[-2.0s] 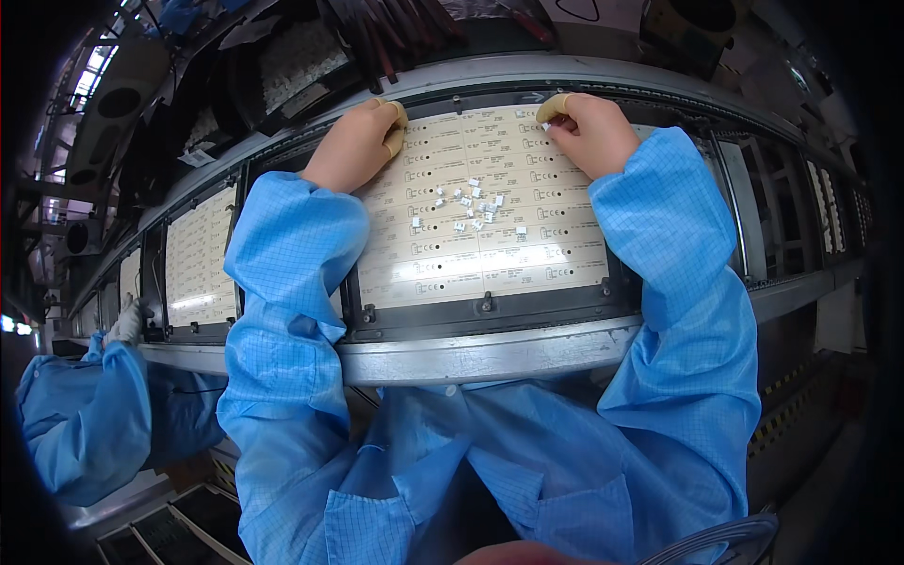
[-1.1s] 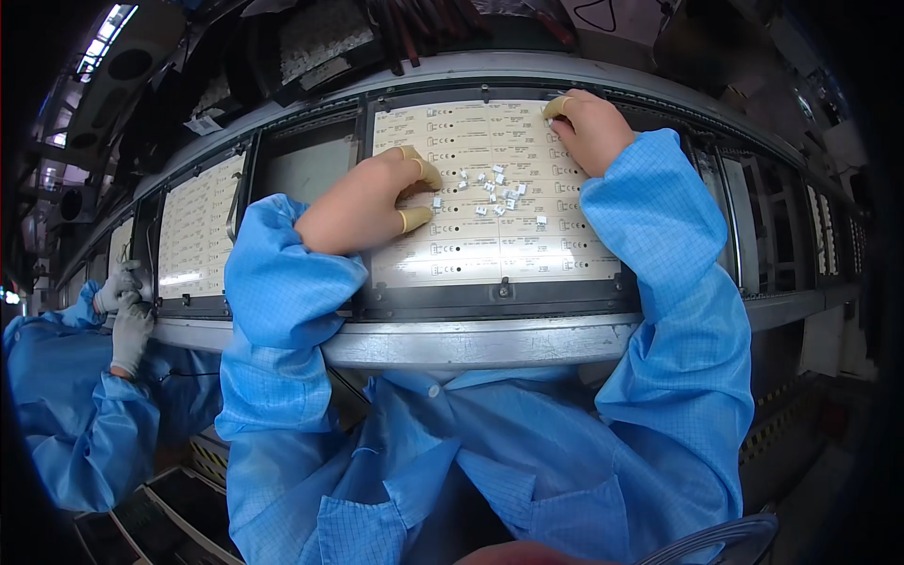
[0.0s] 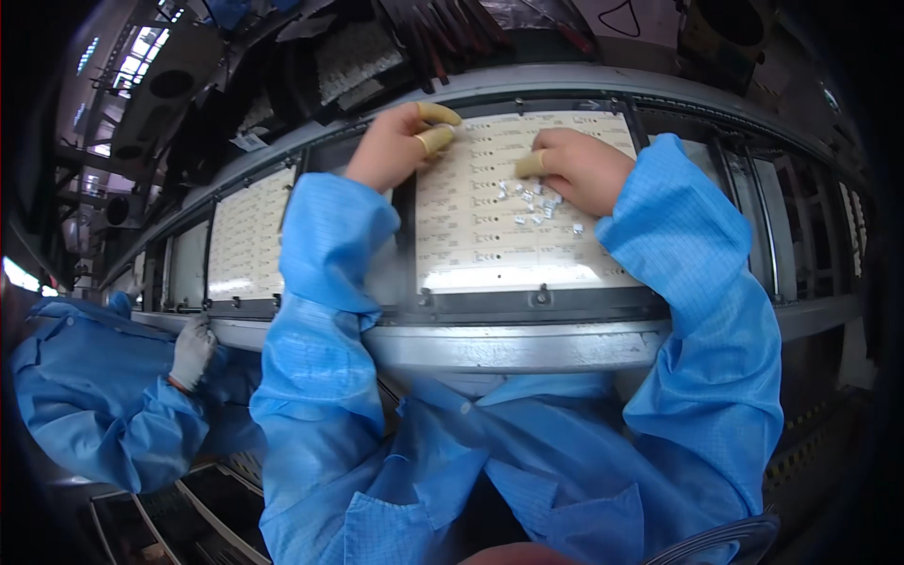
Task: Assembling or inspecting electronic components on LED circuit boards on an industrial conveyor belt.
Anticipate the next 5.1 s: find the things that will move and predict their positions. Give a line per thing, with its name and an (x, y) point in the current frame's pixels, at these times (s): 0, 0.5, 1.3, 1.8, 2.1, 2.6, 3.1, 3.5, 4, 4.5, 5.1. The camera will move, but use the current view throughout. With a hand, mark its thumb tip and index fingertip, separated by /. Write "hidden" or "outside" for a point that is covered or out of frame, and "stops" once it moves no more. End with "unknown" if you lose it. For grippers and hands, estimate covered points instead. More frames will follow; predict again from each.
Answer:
small white connector: (455, 129) (471, 129) (494, 131) (494, 131) (494, 131) hidden hidden hidden hidden hidden hidden
small white connector: (501, 196) (501, 196) (501, 196) (505, 192) (482, 159) (483, 143) hidden hidden hidden hidden hidden
small white connector: hidden hidden hidden hidden hidden hidden (615, 174) (609, 149) (611, 153) (601, 157) hidden
small white connector: hidden hidden hidden hidden hidden hidden (523, 201) (523, 201) (501, 180) (480, 160) (479, 153)
left hand: (445, 135)/(452, 126) (469, 145)/(473, 133) (518, 215)/(512, 195) (516, 210)/(517, 193) (493, 178)/(494, 161) (490, 161)/(492, 144) (491, 168)/(495, 153) (485, 159)/(486, 147) (519, 203)/(526, 181) (478, 160)/(481, 152) (474, 157)/(479, 148)
right hand: (542, 179)/(523, 170) (579, 167)/(567, 157) (618, 156)/(616, 142) (608, 157)/(609, 146) (613, 158)/(613, 147) (563, 216)/(556, 197) (621, 180)/(611, 173) (613, 152)/(601, 144) (615, 157)/(607, 144) (604, 161)/(599, 153) (548, 183)/(534, 170)

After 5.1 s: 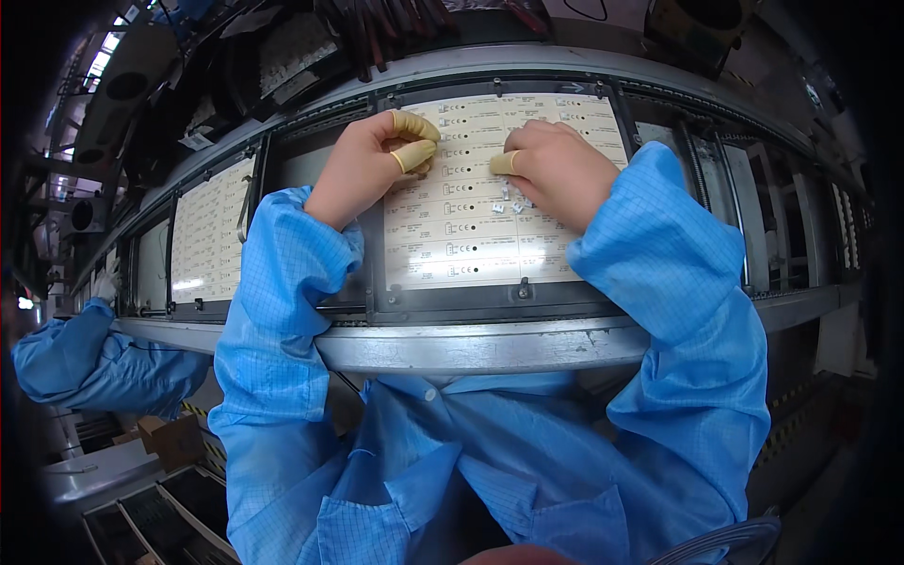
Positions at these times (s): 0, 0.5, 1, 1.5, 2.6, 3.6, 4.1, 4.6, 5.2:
small white connector: hidden hidden (591, 133) (604, 149) (576, 157) hidden hidden hidden hidden
small white connector: hidden hidden (493, 192) (493, 192) (493, 192) (444, 147) (448, 160) hidden hidden
small white connector: hidden hidden hidden hidden hidden hidden (597, 148) (608, 154) (590, 165)
left hand: (430, 148)/(436, 138) (436, 157)/(440, 142) (446, 155)/(450, 142) (436, 156)/(440, 140) (475, 188)/(490, 163) (437, 150)/(446, 138) (445, 166)/(453, 150) (451, 162)/(452, 151) (480, 186)/(486, 168)
right hand: (515, 177)/(501, 162) (514, 179)/(501, 169) (597, 141)/(590, 128) (610, 151)/(604, 136) (585, 158)/(580, 147) (526, 164)/(521, 157) (602, 152)/(599, 143) (612, 162)/(608, 146) (599, 166)/(594, 152)

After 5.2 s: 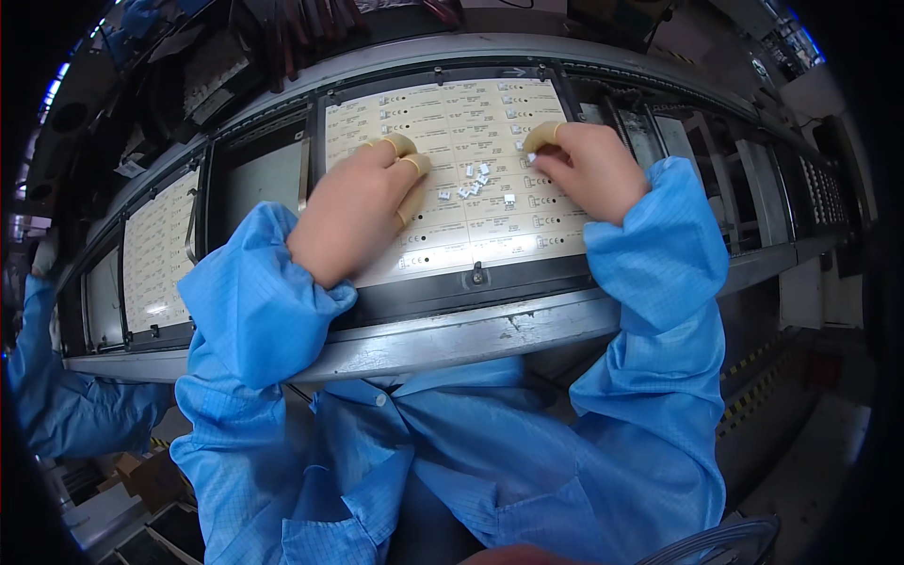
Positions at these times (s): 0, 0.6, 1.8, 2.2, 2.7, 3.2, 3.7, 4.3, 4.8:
small white connector: (508, 199) (508, 199) (541, 174) (535, 172) hidden hidden hidden hidden hidden
small white connector: hidden hidden hidden hidden (430, 175) (406, 191) (406, 187) hidden hidden
small white connector: hidden hidden hidden hidden hidden (488, 171) (545, 154) (550, 173) (550, 187)
left hand: (410, 191)/(416, 170) (428, 199)/(434, 178) (398, 182)/(398, 168) (472, 193)/(466, 173) (422, 184)/(423, 167) (394, 198)/(403, 184) (398, 194)/(399, 179) (402, 190)/(404, 175) (472, 173)/(472, 151)
right hand: (541, 159)/(535, 144) (539, 160)/(534, 154) (550, 178)/(543, 163) (544, 175)/(538, 162) (536, 177)/(527, 162) (502, 175)/(500, 166) (549, 162)/(542, 146) (557, 179)/(552, 165) (558, 192)/(552, 178)

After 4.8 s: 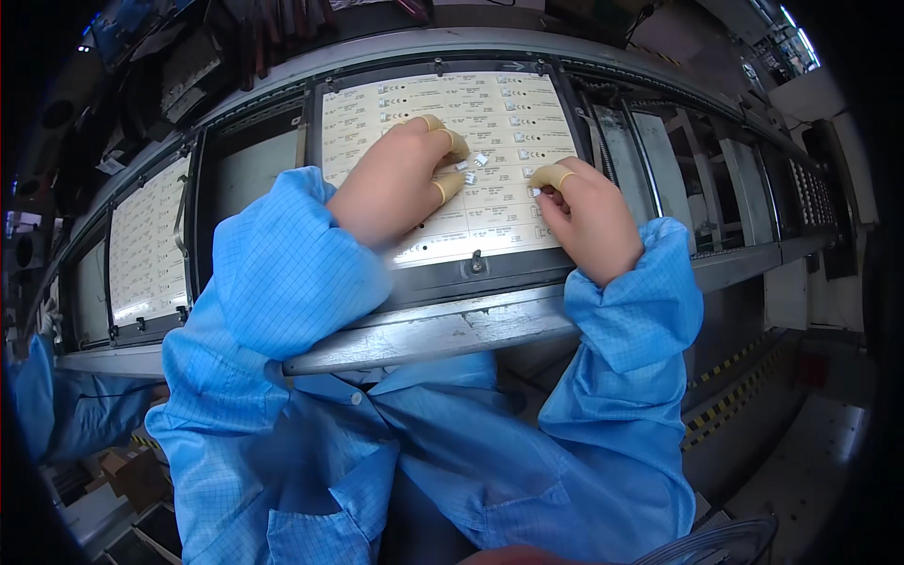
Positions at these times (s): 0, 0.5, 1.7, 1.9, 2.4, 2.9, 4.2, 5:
small white connector: (462, 165) (414, 180) hidden hidden hidden hidden hidden hidden
small white connector: (482, 160) (482, 160) (559, 186) (559, 194) (551, 202) (542, 210) hidden hidden
left hand: (456, 175)/(458, 152) (404, 187)/(405, 171) (388, 216)/(395, 199) (388, 219)/(393, 205) (401, 214)/(408, 195) (464, 180)/(475, 162) (350, 229)/(344, 200) (225, 64)/(227, 50)
right hand: (545, 198)/(540, 183) (541, 193)/(535, 180) (564, 195)/(563, 173) (566, 203)/(563, 181) (557, 209)/(555, 193) (548, 214)/(544, 200) (646, 169)/(658, 166) (636, 178)/(629, 175)

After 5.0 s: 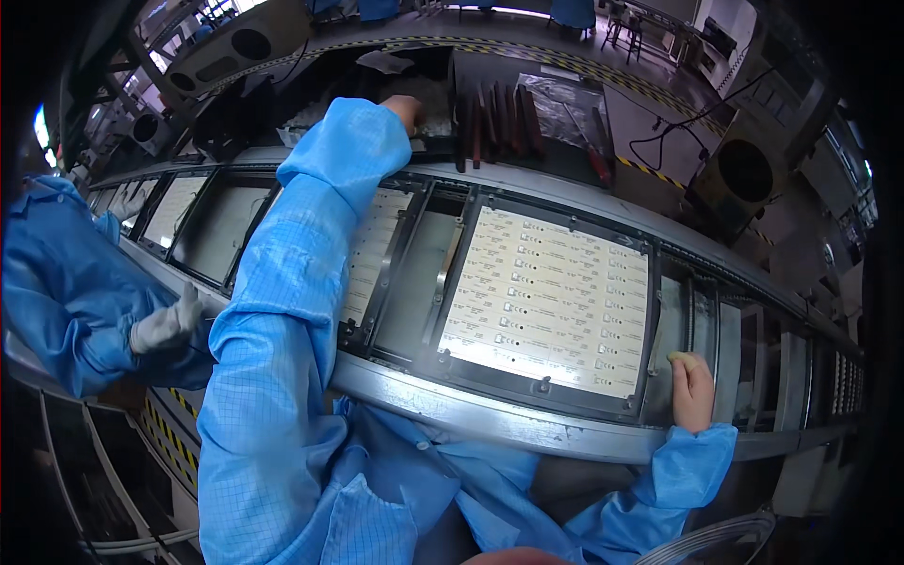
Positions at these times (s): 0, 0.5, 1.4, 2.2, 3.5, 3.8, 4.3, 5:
small white connector: hidden hidden (570, 318) (600, 377) hidden hidden hidden hidden
small white connector: hidden hidden hidden hidden (459, 337) (529, 340) (506, 357) (512, 359)
left hand: (408, 129)/(413, 117) (405, 118)/(408, 108) (509, 297)/(514, 285) (478, 265)/(489, 274) (424, 275)/(486, 286) (442, 288)/(456, 245) (311, 185)/(411, 175) (303, 189)/(409, 186)
right hand: (679, 362)/(674, 358) (675, 366)/(673, 361) (576, 328)/(576, 308) (611, 381)/(607, 368) (472, 346)/(473, 325) (527, 350)/(525, 332) (513, 363)/(509, 350) (518, 366)/(516, 355)

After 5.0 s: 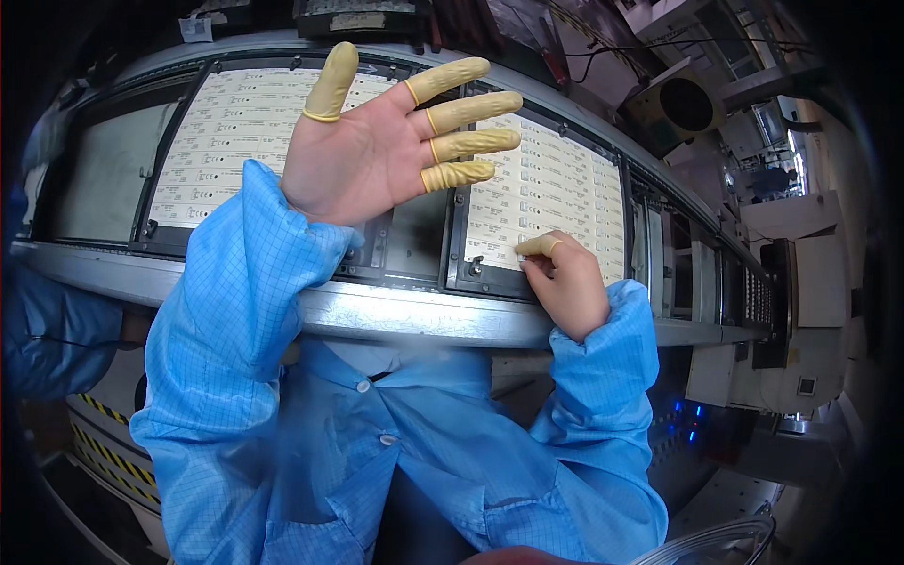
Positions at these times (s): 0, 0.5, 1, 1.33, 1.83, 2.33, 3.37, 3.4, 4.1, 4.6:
long dark red bar: hidden hidden hidden hidden hidden (632, 221) (618, 186) (617, 185) (612, 207) (620, 208)
left hand: (338, 41)/(480, 67) (377, 78)/(444, 88) (347, 71)/(436, 105) (353, 79)/(436, 126) (365, 67)/(430, 104) (540, 202)/(543, 188) (585, 198)/(600, 178) (586, 197)/(605, 174) (599, 213)/(619, 176) (625, 242)/(621, 178)
right hand: (529, 263)/(526, 252) (526, 259)/(529, 236) (534, 43)/(546, 32) (541, 40)/(539, 38) (594, 89)/(591, 77) (616, 256)/(627, 219) (612, 228)/(618, 195) (612, 227)/(617, 195) (627, 237)/(631, 227) (650, 257)/(652, 249)

